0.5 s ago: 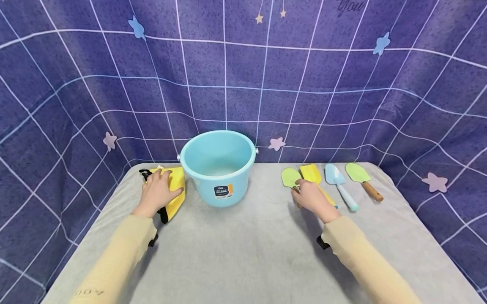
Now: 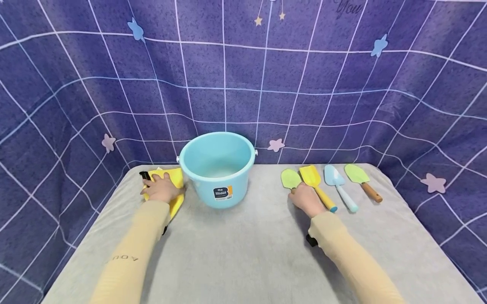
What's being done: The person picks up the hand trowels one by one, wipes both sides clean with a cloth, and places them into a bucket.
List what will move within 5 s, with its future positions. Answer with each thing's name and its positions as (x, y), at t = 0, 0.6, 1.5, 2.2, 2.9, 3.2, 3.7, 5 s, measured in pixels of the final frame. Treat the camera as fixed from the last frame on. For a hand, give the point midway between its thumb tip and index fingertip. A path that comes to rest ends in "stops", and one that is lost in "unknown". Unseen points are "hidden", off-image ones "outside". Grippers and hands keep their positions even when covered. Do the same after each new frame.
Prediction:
yellow and gray cloth: (164, 189) (163, 187) (157, 186) (154, 188) (157, 180) (175, 177) (213, 188) (247, 218)
light green trowel with wooden handle: (293, 186) (293, 187) (301, 189) (304, 187) (307, 189) (302, 194) (288, 209) (282, 219)
left hand: (171, 180) (167, 184) (153, 180) (146, 180) (150, 176) (165, 177) (203, 189) (244, 220)
right hand: (289, 196) (292, 194) (301, 199) (313, 194) (318, 198) (315, 204) (301, 216) (291, 222)

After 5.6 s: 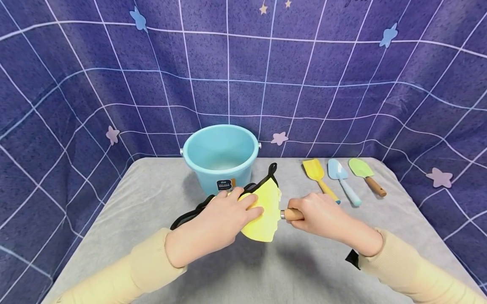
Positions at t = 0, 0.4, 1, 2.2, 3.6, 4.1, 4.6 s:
yellow and gray cloth: (247, 211) (239, 212) (230, 213) (222, 207) (260, 215) (255, 217) (241, 216)
light green trowel with wooden handle: (279, 215) (278, 215) (283, 215) (282, 216) (294, 218) (290, 219) (279, 217)
left hand: (241, 218) (232, 217) (220, 215) (217, 207) (254, 220) (248, 224) (233, 220)
right hand: (292, 217) (297, 217) (303, 217) (303, 218) (294, 220) (292, 222) (296, 220)

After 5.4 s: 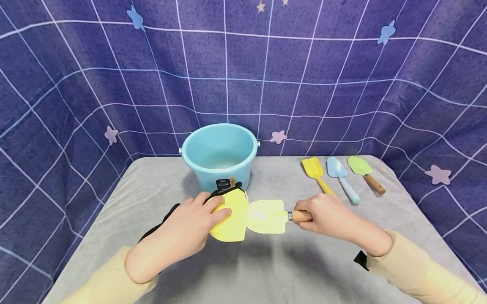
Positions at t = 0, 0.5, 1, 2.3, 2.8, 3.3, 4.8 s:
yellow and gray cloth: (218, 217) (206, 219) (196, 214) (258, 213) (257, 216) (251, 215) (218, 215)
light green trowel with wooden handle: (279, 216) (278, 217) (278, 217) (293, 214) (292, 215) (286, 215) (284, 215)
left hand: (210, 218) (199, 220) (191, 214) (254, 213) (252, 221) (243, 220) (212, 216)

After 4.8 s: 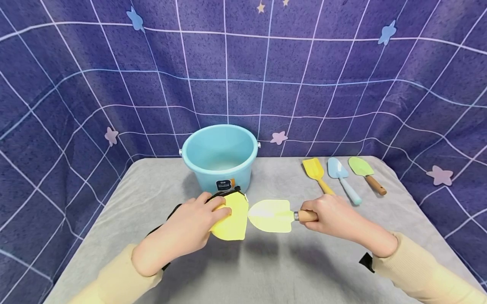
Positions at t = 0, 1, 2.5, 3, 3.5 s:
light green trowel with wooden handle: (285, 216) (281, 203) (274, 203) (274, 205) (277, 209)
right hand: (305, 219) (295, 211) (290, 210) (292, 211) (295, 214)

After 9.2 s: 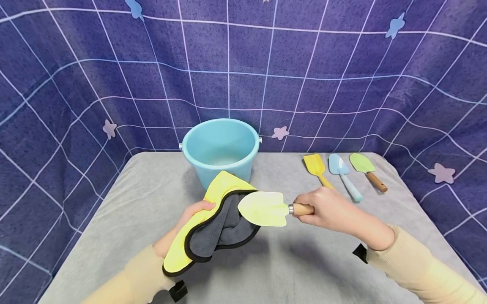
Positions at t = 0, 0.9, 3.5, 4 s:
yellow and gray cloth: (213, 222) (199, 221) hidden (236, 219)
left hand: (217, 205) (200, 203) unknown

